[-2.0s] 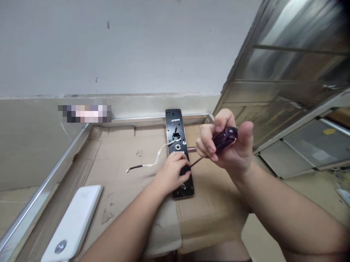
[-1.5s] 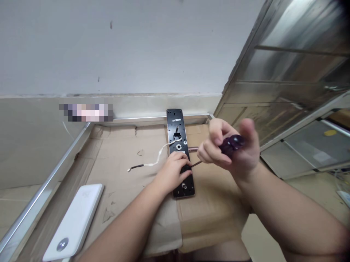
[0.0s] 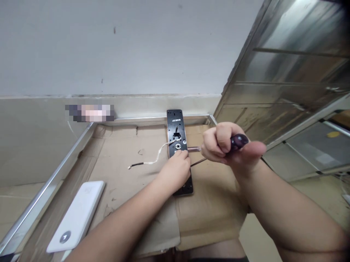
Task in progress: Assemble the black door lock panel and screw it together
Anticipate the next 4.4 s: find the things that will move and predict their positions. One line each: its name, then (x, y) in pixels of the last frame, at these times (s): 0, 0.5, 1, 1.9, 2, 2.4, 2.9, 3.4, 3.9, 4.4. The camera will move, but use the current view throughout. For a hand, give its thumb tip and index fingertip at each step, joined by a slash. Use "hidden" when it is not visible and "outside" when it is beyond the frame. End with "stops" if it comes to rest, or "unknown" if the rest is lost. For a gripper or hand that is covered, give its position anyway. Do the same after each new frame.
purple-handled screwdriver: (224, 148) (230, 135) (223, 133) (220, 135) (220, 135) (219, 136) (216, 136) (211, 138) stops
black lock back plate: (179, 149) (179, 150) (179, 150) (179, 150) (179, 150) (179, 150) (179, 150) (179, 151) (184, 163) (189, 179)
door lock body with handle: (179, 151) (179, 152) (179, 152) (179, 152) (179, 152) (179, 152) (179, 152) (179, 152) (184, 164) (189, 179)
left hand: (189, 167)/(189, 168) (190, 166)/(190, 166) (190, 169)/(190, 168) (144, 138)/(143, 140) (136, 144)/(134, 145) (132, 157)/(130, 157) (154, 145)/(155, 142) (176, 138)/(174, 138) (180, 149)/(178, 147) (185, 161)/(183, 157)
right hand: (270, 151)/(231, 154) (286, 96)/(247, 117) (262, 97)/(238, 115) (258, 97)/(234, 115) (257, 97)/(233, 115) (251, 97)/(228, 116) (232, 105)/(223, 118) (216, 111)/(213, 121) (208, 114)/(209, 122) (212, 111)/(213, 119)

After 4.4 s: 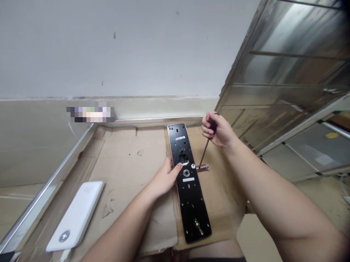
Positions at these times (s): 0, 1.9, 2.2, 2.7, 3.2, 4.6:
purple-handled screwdriver: (208, 142) (213, 102) (203, 97) (189, 100) (178, 104) (183, 100)
right hand: (209, 112)/(211, 120) (303, 26)/(236, 81) (266, 32)/(216, 79) (239, 32)/(199, 78) (207, 32)/(187, 84) (213, 21)/(192, 75)

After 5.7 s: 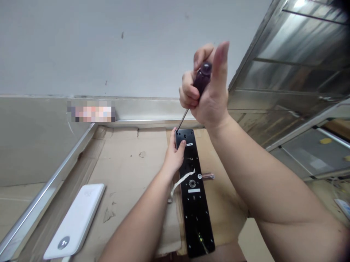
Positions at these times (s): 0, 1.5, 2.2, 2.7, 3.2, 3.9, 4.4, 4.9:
purple-handled screwdriver: (192, 100) (189, 98) (189, 100) (192, 100) (192, 99) (194, 95) (195, 95) (205, 99)
right hand: (235, 28)/(196, 72) (226, 26)/(187, 72) (225, 32)/(202, 69) (232, 30)/(203, 68) (218, 37)/(192, 79) (242, 36)/(197, 71) (243, 33)/(200, 71) (261, 29)/(219, 71)

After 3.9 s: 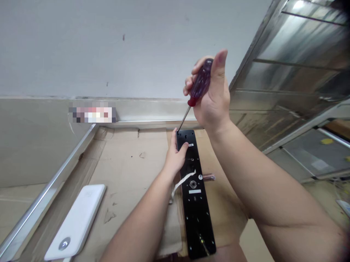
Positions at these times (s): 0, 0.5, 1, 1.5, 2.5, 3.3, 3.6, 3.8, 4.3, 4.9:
purple-handled screwdriver: (195, 97) (195, 96) (205, 100) (212, 99) (199, 102) (201, 97) (207, 96) (207, 99) (228, 100) (218, 163)
left hand: (187, 142)/(176, 128) (187, 143)/(177, 128) (186, 142)/(175, 128) (181, 139)/(177, 132) (182, 139)/(177, 130) (183, 140)/(176, 130) (182, 140)/(176, 130) (178, 138)/(176, 133) (175, 137)/(175, 139) (143, 152)/(143, 153)
right hand: (241, 39)/(198, 73) (242, 36)/(200, 73) (260, 32)/(219, 73) (269, 36)/(229, 73) (243, 40)/(209, 72) (252, 29)/(207, 70) (266, 32)/(220, 69) (259, 39)/(218, 72) (286, 36)/(251, 67) (200, 141)/(203, 133)

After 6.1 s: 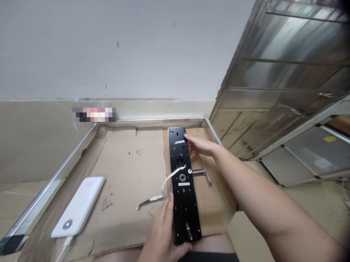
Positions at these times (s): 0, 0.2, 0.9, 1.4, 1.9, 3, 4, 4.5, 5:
purple-handled screwdriver: (203, 162) (203, 162) (203, 162) (196, 155) (198, 155) (199, 165) stops
black lock back plate: (183, 182) (183, 181) (175, 160) (175, 160) (175, 160) (178, 157) (144, 157) (116, 166) hidden
door lock body with handle: (183, 182) (183, 181) (174, 162) stops
white wrapped cable: (163, 188) (163, 188) (163, 188) (163, 188) hidden (172, 167) (158, 139) (161, 142) (163, 140)
left hand: (184, 244)/(172, 195) (184, 231)/(172, 192) (174, 205)/(164, 167) (156, 182)/(160, 170) (174, 148)/(173, 142) (168, 150)/(167, 140) (144, 150)/(147, 139) (121, 152)/(115, 148) unknown
right hand: (184, 135)/(181, 147) (181, 148)/(180, 149) (177, 139)/(175, 133) (189, 148)/(190, 143) (197, 150)/(192, 145) (178, 134)/(176, 133) (182, 133)/(180, 135) (183, 132)/(183, 135) (185, 131)/(184, 135)

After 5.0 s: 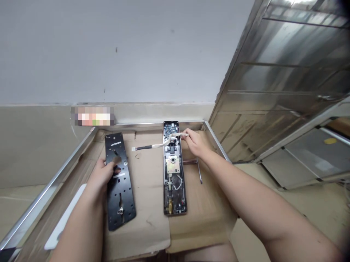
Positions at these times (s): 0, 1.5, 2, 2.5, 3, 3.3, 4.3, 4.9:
white wrapped cable: (161, 145) (165, 155) (163, 149) (161, 150) (161, 150) (162, 149) (163, 151) (148, 147)
right hand: (184, 135)/(183, 139) (180, 138)/(178, 136) (178, 136)/(177, 137) (176, 136)/(177, 137) (178, 135)/(177, 138) (178, 135)/(178, 138) (178, 137)/(179, 136) (178, 132)/(176, 130)

